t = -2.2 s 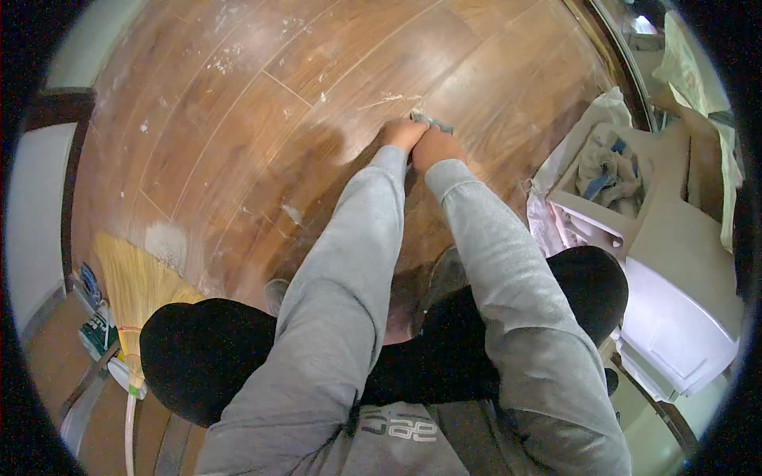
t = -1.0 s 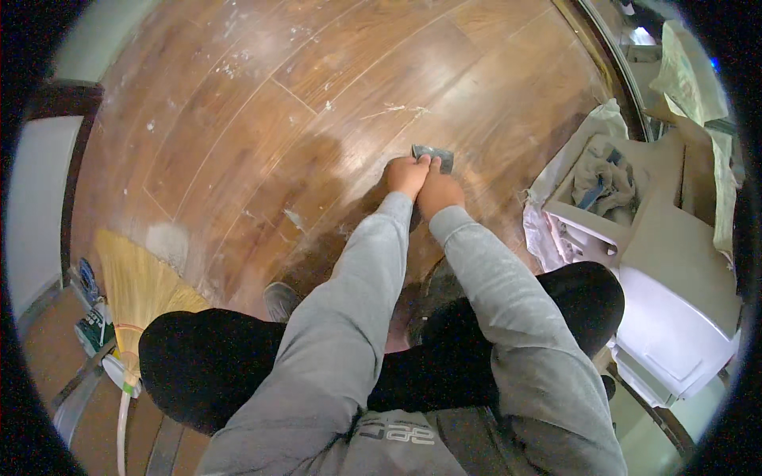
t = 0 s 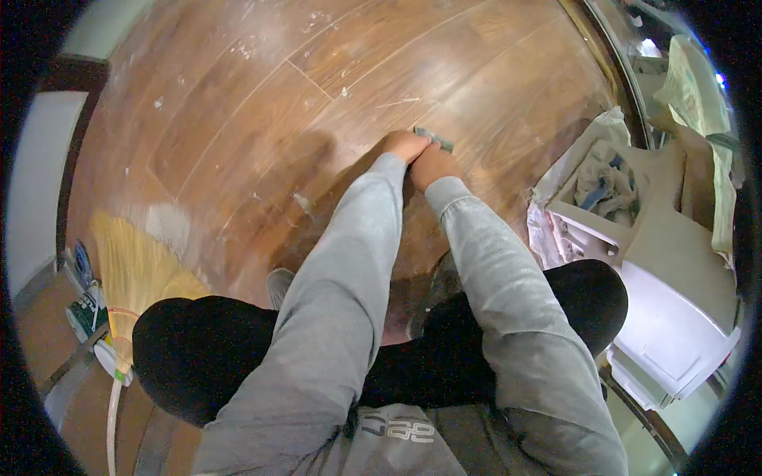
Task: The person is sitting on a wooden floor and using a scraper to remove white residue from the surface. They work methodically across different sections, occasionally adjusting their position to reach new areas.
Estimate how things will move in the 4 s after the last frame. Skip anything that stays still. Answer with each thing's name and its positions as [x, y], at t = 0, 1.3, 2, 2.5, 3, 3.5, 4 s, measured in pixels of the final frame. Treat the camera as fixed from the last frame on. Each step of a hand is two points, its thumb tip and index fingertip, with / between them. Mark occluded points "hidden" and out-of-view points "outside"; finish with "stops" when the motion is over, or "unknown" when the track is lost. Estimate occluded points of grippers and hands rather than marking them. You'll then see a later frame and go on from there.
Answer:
metal scraper with black and yellow handle: [432, 143] [399, 155] [431, 151] [442, 160] [452, 138] stops
left hand: [431, 142]/[415, 143] [394, 143]/[379, 147] [424, 135]/[427, 137] [443, 158]/[430, 159] [454, 146]/[430, 137] stops
right hand: [415, 161]/[433, 151] [481, 79]/[473, 68] [506, 96]/[502, 98] [479, 197]/[484, 179] [470, 173]/[471, 149] [472, 171]/[472, 143] [466, 171]/[468, 141]

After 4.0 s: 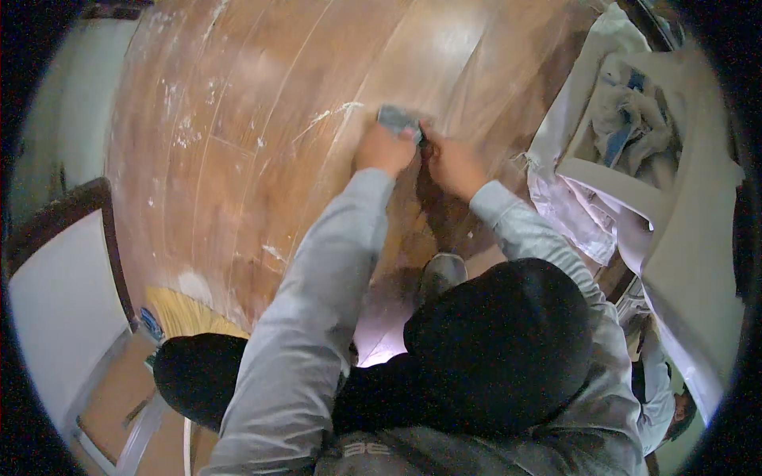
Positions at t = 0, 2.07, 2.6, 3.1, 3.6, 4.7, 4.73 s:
metal scraper with black and yellow handle: [400, 127] [298, 146] [304, 143] [310, 146] [281, 98] [281, 107] [281, 106]
left hand: [409, 133]/[384, 134] [313, 163]/[330, 145] [323, 176]/[333, 158] [328, 181]/[335, 161] [285, 148]/[301, 135] [318, 162]/[330, 159] [318, 162]/[330, 159]
right hand: [432, 159]/[424, 121] [305, 163]/[304, 132] [304, 163]/[307, 131] [312, 168]/[313, 139] [283, 102]/[280, 83] [285, 117]/[272, 101] [284, 112]/[272, 95]

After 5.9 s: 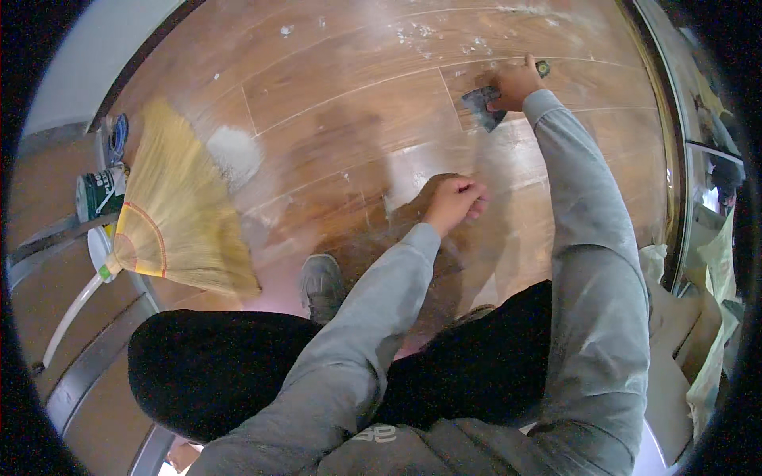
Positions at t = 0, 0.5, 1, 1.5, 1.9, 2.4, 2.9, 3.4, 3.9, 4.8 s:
metal scraper with black and yellow handle: [492, 102] [492, 103] [501, 120] [499, 150] [471, 156] [472, 155] [474, 149] [473, 138] stops
left hand: [481, 186]/[484, 191] [480, 185]/[484, 190] [484, 186]/[487, 192] [483, 178]/[492, 190] [469, 150]/[472, 158] [470, 154]/[465, 167] [474, 148]/[477, 165] [469, 141]/[472, 151] [464, 139]/[471, 155] [470, 138]/[471, 157]
right hand: [490, 108]/[486, 84] [494, 113]/[484, 87] [498, 130]/[504, 107] [490, 151]/[507, 143] [470, 153]/[482, 168] [466, 149]/[482, 165] [473, 145]/[476, 167] [470, 133]/[484, 153] [469, 134]/[486, 148] [464, 134]/[482, 157]

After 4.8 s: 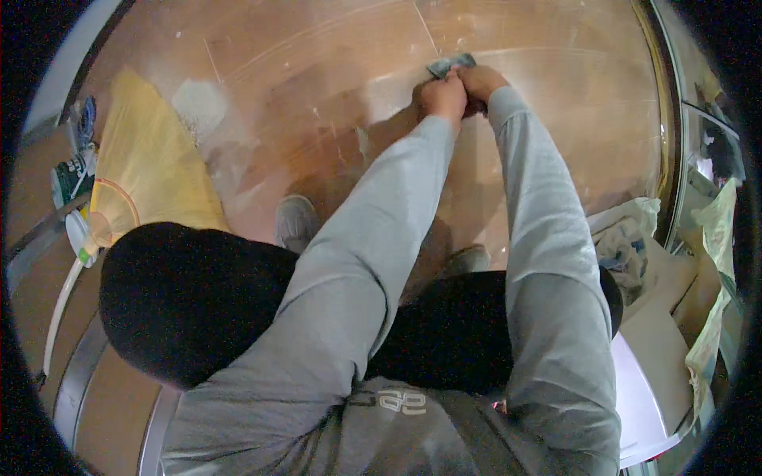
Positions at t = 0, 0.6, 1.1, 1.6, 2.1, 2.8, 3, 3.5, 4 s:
metal scraper with black and yellow handle: [454, 69] [414, 62] [416, 66] [415, 62] [346, 69] [333, 60] [310, 57] [332, 43] [418, 27]
left hand: [452, 68]/[453, 89] [406, 62]/[423, 75] [412, 68]/[415, 85] [409, 59]/[418, 78] [344, 82]/[363, 64] [331, 65]/[357, 47] [315, 65]/[337, 45] [317, 46]/[350, 41] [411, 22]/[414, 40]
right hand: [446, 66]/[465, 90] [409, 56]/[431, 70] [403, 61]/[426, 82] [413, 61]/[428, 77] [340, 72]/[365, 62] [321, 63]/[328, 46] [295, 58]/[302, 40] [323, 45]/[350, 36] [419, 27]/[430, 19]

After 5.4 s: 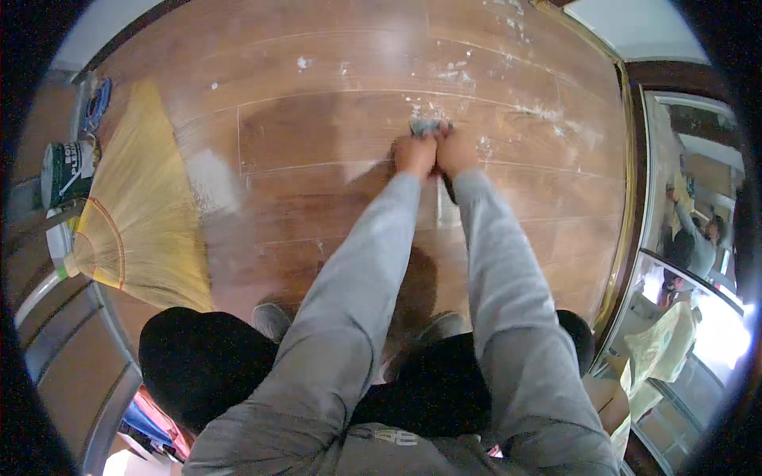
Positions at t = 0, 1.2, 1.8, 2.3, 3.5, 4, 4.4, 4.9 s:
metal scraper with black and yellow handle: [431, 132] [406, 128] [416, 125] [408, 133] [415, 115] [412, 124] [409, 122] [412, 109]
left hand: [429, 138]/[425, 146] [403, 117]/[413, 123] [415, 129]/[406, 144] [410, 133]/[398, 148] [420, 121]/[421, 130] [421, 117]/[426, 124] [419, 118]/[423, 128] [413, 104]/[410, 115]
right hand: [432, 133]/[441, 134] [423, 128]/[422, 126] [419, 131]/[425, 131] [411, 133]/[420, 129] [421, 123]/[432, 129] [422, 119]/[431, 124] [418, 120]/[423, 124] [422, 113]/[426, 115]

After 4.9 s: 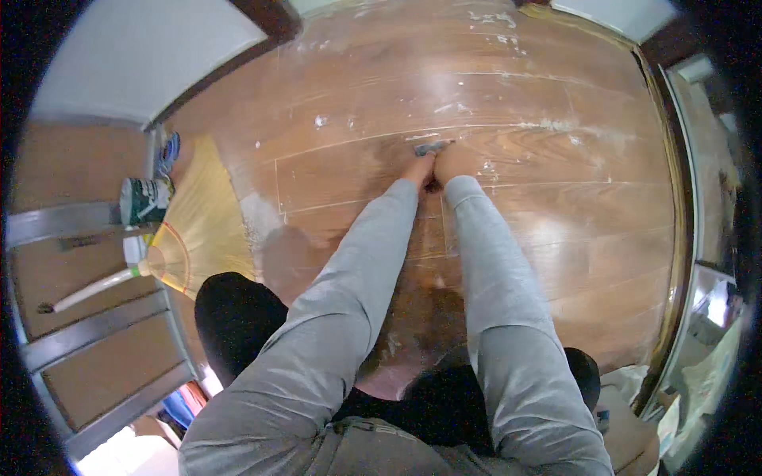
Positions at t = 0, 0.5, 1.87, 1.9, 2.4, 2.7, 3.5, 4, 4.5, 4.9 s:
metal scraper with black and yellow handle: [431, 151] [435, 186] [467, 201] [471, 200] [470, 201] [481, 193] [388, 173] [401, 161] [399, 159] [429, 165]
left hand: [432, 146]/[434, 157] [432, 189]/[435, 202] [470, 197]/[464, 218] [472, 195]/[466, 217] [473, 200]/[458, 212] [483, 189]/[474, 200] [397, 174]/[384, 176] [417, 165]/[400, 154] [411, 156]/[395, 150] [443, 168]/[423, 164]
right hand: [436, 153]/[444, 154] [435, 187]/[442, 184] [475, 195]/[481, 191] [478, 194]/[484, 190] [477, 201]/[482, 200] [486, 190]/[488, 192] [503, 196]/[496, 198] [523, 207]/[519, 209] [524, 202]/[535, 207] [514, 202]/[533, 205]

